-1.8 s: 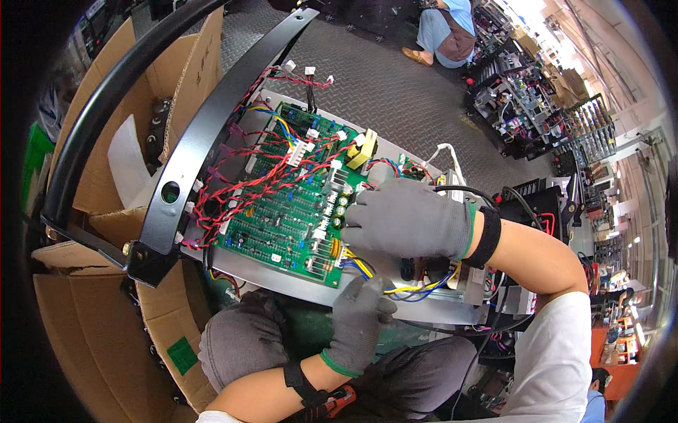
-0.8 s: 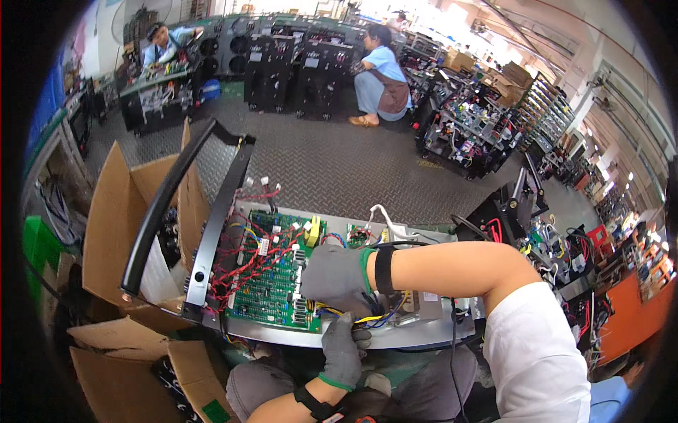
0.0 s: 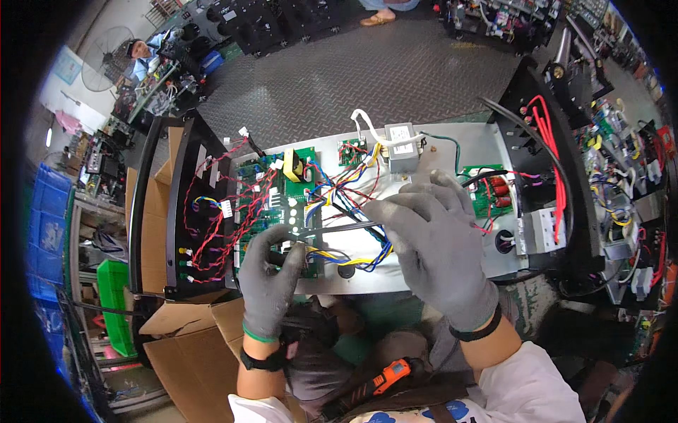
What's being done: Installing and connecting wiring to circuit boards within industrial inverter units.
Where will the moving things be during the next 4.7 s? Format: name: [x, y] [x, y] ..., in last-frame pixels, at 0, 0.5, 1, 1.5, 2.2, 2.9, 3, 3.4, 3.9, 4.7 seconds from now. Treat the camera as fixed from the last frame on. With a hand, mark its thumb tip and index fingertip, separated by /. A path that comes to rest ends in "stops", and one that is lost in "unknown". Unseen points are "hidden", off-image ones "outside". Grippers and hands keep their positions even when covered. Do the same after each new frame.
thick black sleeved cable: [355, 226] [351, 224] [350, 234] [355, 247] [364, 270] hidden hidden hidden [375, 266] [380, 263]
left hand: [295, 250]/[289, 236] [303, 247]/[299, 238] [310, 247]/[305, 238] [309, 158]/[322, 147] [314, 200]/[324, 181] [242, 152]/[246, 142] [246, 146]/[244, 139] [234, 118]/[234, 109] [284, 174]/[294, 150] [296, 200]/[292, 196]
right hand: [403, 233]/[380, 208] [406, 218]/[397, 189] [396, 228]/[393, 206] [383, 236]/[395, 232] [384, 240]/[392, 235] [377, 230]/[385, 222] [366, 237]/[383, 226] [360, 237]/[378, 227] [386, 241]/[391, 230] [394, 233]/[395, 226]

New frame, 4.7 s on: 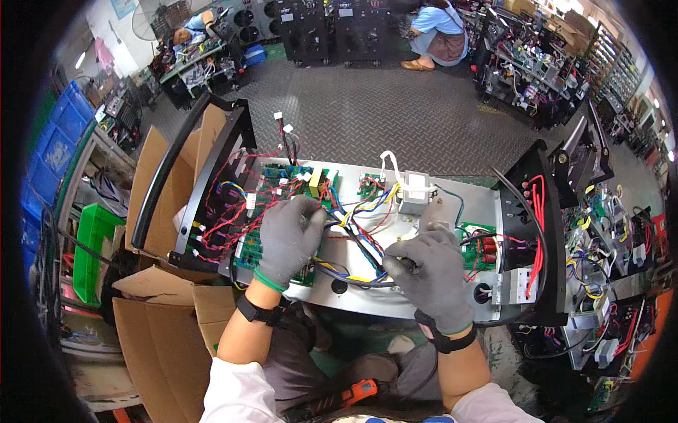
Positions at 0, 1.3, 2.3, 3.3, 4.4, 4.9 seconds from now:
thick black sleeved cable: [376, 284] [351, 250] stops
left hand: [315, 212]/[313, 207] [314, 212]/[314, 210] [275, 186]/[280, 184] [329, 218]/[330, 211] [333, 224]/[332, 217] [332, 224]/[332, 216]
right hand: [395, 261]/[397, 255] [368, 187]/[370, 176] [379, 178]/[375, 174] [378, 166]/[376, 162] [370, 176]/[374, 175] [371, 177]/[377, 175]

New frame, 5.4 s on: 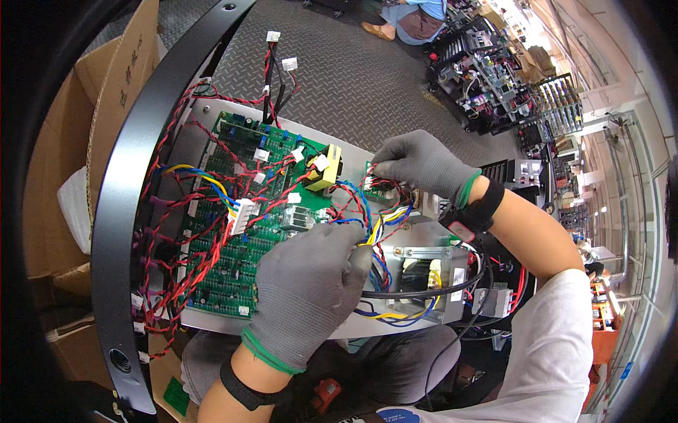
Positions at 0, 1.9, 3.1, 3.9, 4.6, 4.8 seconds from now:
thin red and black twisted wire: [371, 173] hidden hidden [385, 184] stops
long black lead with white plug: [270, 59] [270, 59] [270, 59] [241, 73] [267, 56] [281, 95]
short black lead with white plug: [291, 73] [291, 73] [291, 73] [260, 55] [285, 36] [309, 70]
left hand: [363, 249]/[356, 237] [360, 258]/[352, 237] [403, 300]/[397, 287] [382, 260]/[377, 247] [324, 211]/[292, 166] [292, 184]/[257, 151]
right hand: [381, 170]/[380, 167] [369, 180]/[361, 170] [302, 80]/[298, 52] [244, 68]/[240, 70] [265, 49]/[257, 64] [286, 94]/[271, 95]

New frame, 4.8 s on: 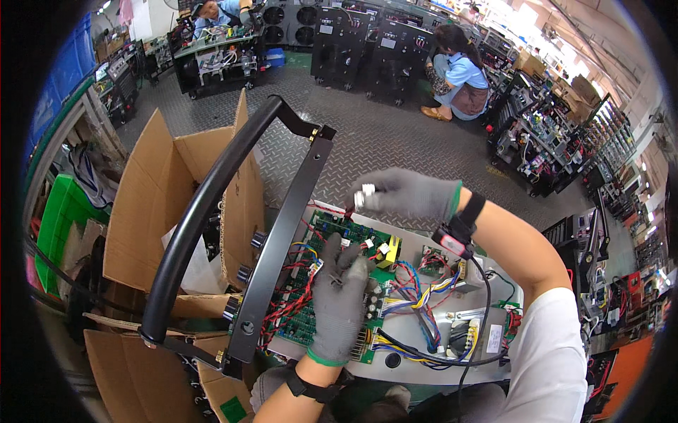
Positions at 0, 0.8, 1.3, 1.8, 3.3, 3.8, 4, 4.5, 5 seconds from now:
long black lead with white plug: [354, 205] [364, 184] [349, 215] [351, 200] hidden hidden hidden hidden hidden
short black lead with white plug: [368, 192] [341, 227] [344, 227] [368, 189] hidden hidden hidden hidden hidden
left hand: [363, 262]/[341, 239] [338, 247]/[340, 244] [346, 247]/[347, 238] [360, 241]/[350, 219] [337, 278]/[337, 270] [329, 280]/[326, 269] [328, 280]/[329, 270] stops
right hand: [358, 203]/[348, 202] [376, 160]/[366, 157] [355, 224]/[336, 213] [354, 201]/[349, 201] [332, 207]/[327, 198] [324, 211]/[333, 202] [322, 211]/[326, 201] [327, 214]/[325, 203] [315, 211]/[315, 199]

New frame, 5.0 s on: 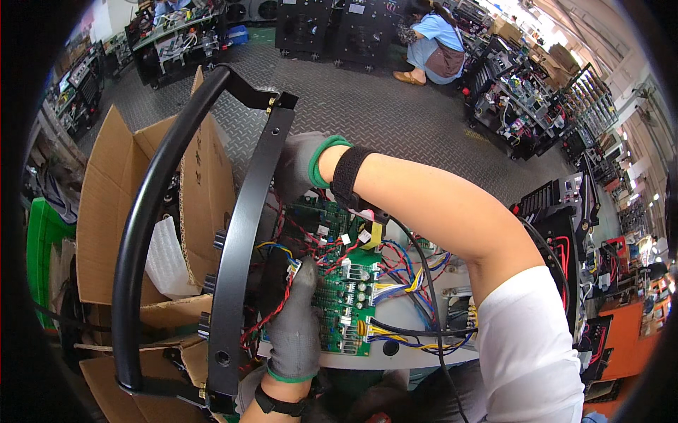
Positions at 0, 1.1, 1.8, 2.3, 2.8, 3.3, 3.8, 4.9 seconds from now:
short black lead with white plug: hidden hidden hidden hidden hidden hidden [304, 186] [290, 211]
left hand: [305, 268]/[310, 258] [304, 267]/[307, 253] [305, 268]/[302, 256] [326, 270]/[326, 260] [316, 269]/[325, 261] [320, 270]/[341, 260] [317, 266]/[336, 263] [308, 248]/[327, 248]
right hand: [286, 191]/[285, 177] [287, 194]/[294, 180] [284, 194]/[284, 176] [293, 199]/[295, 186] [294, 202]/[296, 193] [280, 208]/[280, 190] [311, 191]/[307, 183] [303, 207]/[304, 198]

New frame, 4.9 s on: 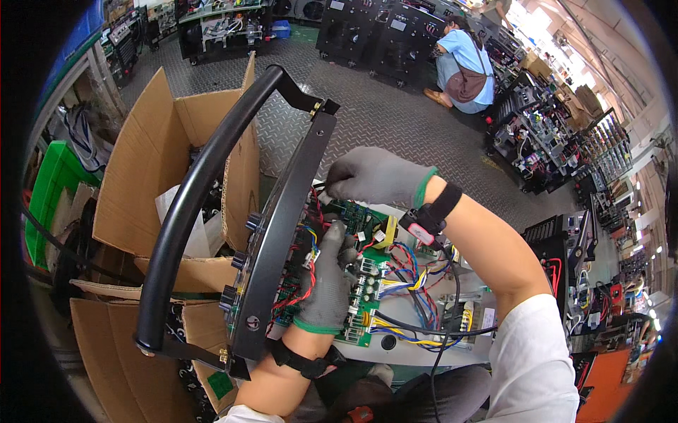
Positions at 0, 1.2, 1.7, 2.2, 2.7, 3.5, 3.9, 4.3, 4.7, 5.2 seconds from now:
left hand: [334, 227]/[349, 232] [297, 262]/[299, 244] [293, 258]/[299, 243] [285, 255]/[292, 239] [294, 258]/[290, 237] [306, 264]/[291, 238] [309, 274]/[284, 238] [318, 293]/[292, 236] [317, 274]/[292, 229] [312, 287]/[321, 277]
right hand: [335, 192]/[336, 185] [314, 203]/[313, 193] [314, 204]/[314, 197] [314, 206]/[304, 195] [314, 205]/[309, 197] [310, 201]/[310, 190] [303, 199]/[300, 189] [302, 198]/[298, 187] [305, 189]/[297, 175] [303, 199]/[306, 184]

